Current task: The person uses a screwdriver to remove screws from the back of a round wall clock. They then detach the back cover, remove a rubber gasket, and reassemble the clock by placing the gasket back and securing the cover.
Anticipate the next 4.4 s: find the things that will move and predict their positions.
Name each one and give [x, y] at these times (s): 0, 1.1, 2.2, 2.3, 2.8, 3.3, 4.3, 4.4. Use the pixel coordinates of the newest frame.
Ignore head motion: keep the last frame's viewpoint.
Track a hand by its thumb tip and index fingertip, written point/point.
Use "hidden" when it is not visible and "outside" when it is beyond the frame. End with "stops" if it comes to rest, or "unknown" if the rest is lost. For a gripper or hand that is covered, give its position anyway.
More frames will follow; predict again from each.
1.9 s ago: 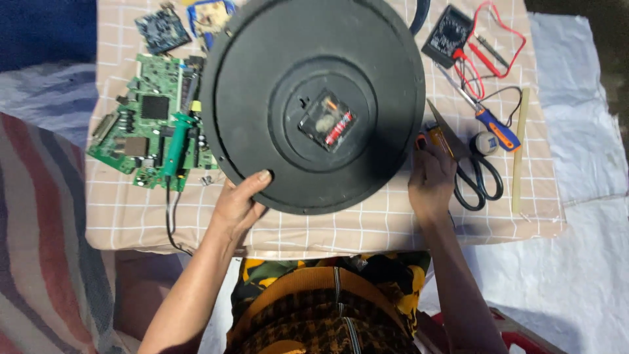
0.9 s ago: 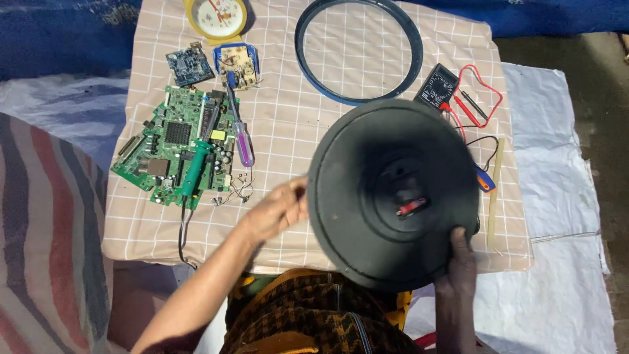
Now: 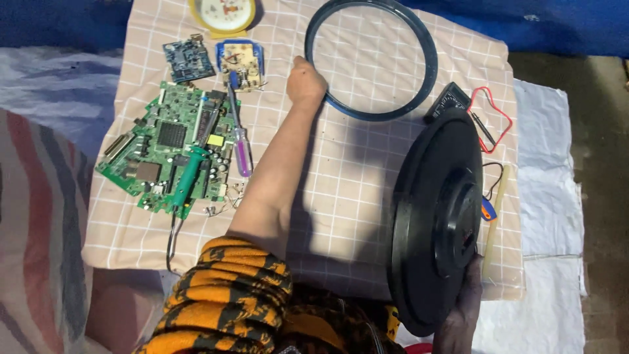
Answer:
round clock body with black back cover: [435, 221] [400, 204] [439, 166] [442, 167] [425, 174] [438, 176] [436, 163] [420, 163]
blue clock rim ring: [371, 59] [313, 151] [329, 162] [329, 162] [325, 163] [321, 159] [325, 163] [326, 163]
left hand: [310, 78]/[305, 68] [269, 177]/[259, 172] [265, 209]/[264, 205] [265, 209]/[264, 203] [278, 186]/[256, 172] [265, 168]/[253, 146] unknown
right hand: [476, 253]/[458, 240] [463, 238]/[447, 218] [479, 182]/[464, 163] [488, 181]/[474, 162] [490, 184]/[471, 164] [505, 190]/[482, 169] [497, 180]/[473, 158] [484, 177]/[460, 158]

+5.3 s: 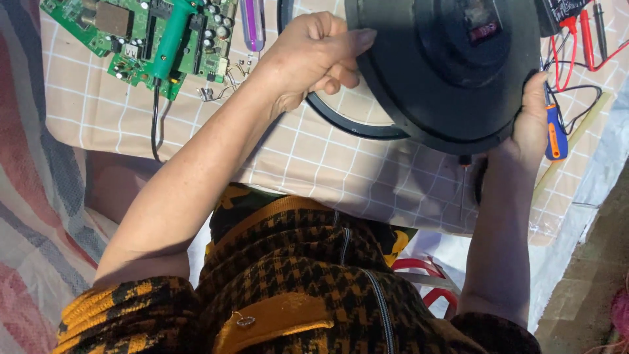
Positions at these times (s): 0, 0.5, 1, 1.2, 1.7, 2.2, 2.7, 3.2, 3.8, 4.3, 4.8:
round clock body with black back cover: [445, 54] [430, 53] [414, 51] [407, 49] [402, 55] [393, 54] [390, 54] [390, 55] [389, 54] [388, 44] [389, 48]
left hand: [376, 35]/[346, 61] [337, 62]/[307, 64] [322, 72]/[296, 74] [319, 74]/[297, 74] [322, 80]/[295, 76] [320, 86]/[285, 84] [321, 86]/[280, 77] [322, 87]/[271, 82] [318, 88]/[272, 72] [313, 83]/[270, 41] [294, 23]/[281, 7]
right hand: [543, 75]/[512, 56] [523, 70]/[506, 53] [505, 60]/[499, 77] [491, 53]/[489, 69] [490, 50]/[498, 77] [485, 45]/[490, 73] [480, 45]/[490, 72] [481, 43]/[487, 67] [479, 43]/[483, 62] [472, 39]/[508, 28] [471, 46]/[490, 35]

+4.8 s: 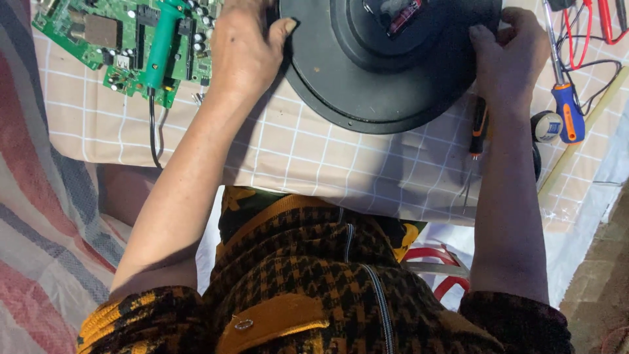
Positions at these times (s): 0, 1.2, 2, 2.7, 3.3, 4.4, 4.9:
round clock body with black back cover: [389, 39] [384, 21] [384, 13] [384, 14] [384, 28] [384, 31] [384, 36]
left hand: [288, 22]/[273, 7] [284, 22]/[270, 3] [284, 24]/outside [271, 8]/[274, 1] [271, 1]/outside [268, 9]/[257, 20] [272, 8]/[256, 10]
right hand: [477, 30]/[498, 16] [398, 41]/[400, 28] [388, 55]/[397, 38] [486, 13]/[495, 11] outside/[518, 17] [484, 19]/[489, 10] [480, 15]/[497, 14]

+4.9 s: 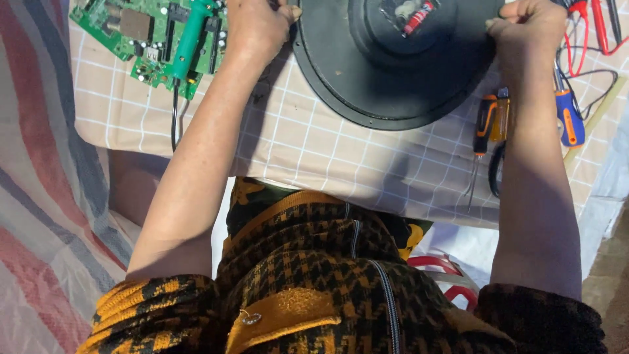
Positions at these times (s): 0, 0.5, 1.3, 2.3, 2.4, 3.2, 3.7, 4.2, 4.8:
round clock body with black back cover: [395, 37] [386, 39] [402, 15] [395, 12] [395, 12] [396, 17] [392, 20] [406, 22] [412, 16]
left hand: [292, 8]/[279, 8] [289, 12]/[278, 15] outside outside outside outside outside outside outside
right hand: [485, 22]/[501, 21] [488, 16]/[507, 15] outside outside outside [496, 1]/outside [471, 27]/[505, 17] [493, 14]/[509, 16] [498, 24]/[506, 25]

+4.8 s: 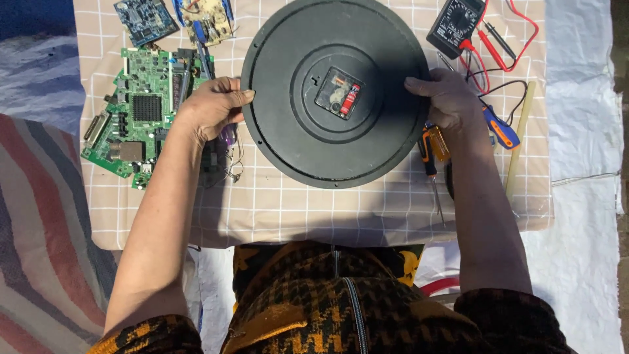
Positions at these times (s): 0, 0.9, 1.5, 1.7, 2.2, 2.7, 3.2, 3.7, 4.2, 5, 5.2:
round clock body with black back cover: [335, 91] [325, 103] [346, 114] [348, 130] [357, 137] [359, 139] [356, 65] [331, 113] [330, 108] stops
blue clock rim ring: hidden hidden [346, 134] [348, 147] [357, 150] [358, 146] outside hidden hidden hidden hidden
left hand: [253, 91]/[246, 94] [240, 91]/[234, 98] [201, 95]/[182, 76] [189, 122]/[173, 116] [166, 148]/[150, 144] [190, 147]/[166, 141] [227, 129]/[209, 100] [269, 113]/[251, 113] [261, 110]/[246, 109] [264, 106]/[243, 107] [261, 109]/[239, 111]
right hand: [402, 80]/[412, 77] [390, 103]/[397, 89] [456, 114]/[512, 64] [485, 118]/[539, 112] [509, 157]/[538, 177] [518, 162]/[535, 171] [461, 110]/[496, 45] [385, 98]/[398, 83] [392, 92]/[402, 81] [386, 90]/[399, 79] [382, 93]/[400, 79]

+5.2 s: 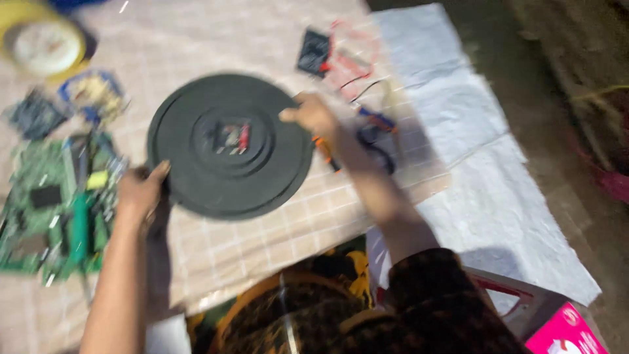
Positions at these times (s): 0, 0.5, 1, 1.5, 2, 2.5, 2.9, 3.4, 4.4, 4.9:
left hand: [168, 162]/[151, 171] [165, 162]/[154, 167] [166, 162]/[157, 167] [171, 161]/[159, 166] [170, 164]/[160, 169] [174, 161]/[158, 163] [176, 161]/[165, 176] [162, 164]/[160, 172] [169, 180]/[152, 172] [201, 159]/[188, 134]
right hand: [272, 118]/[286, 104] [280, 115]/[290, 107] [278, 115]/[286, 108] [279, 113]/[283, 109] [228, 124]/[231, 103] [213, 137]/[217, 114] stops

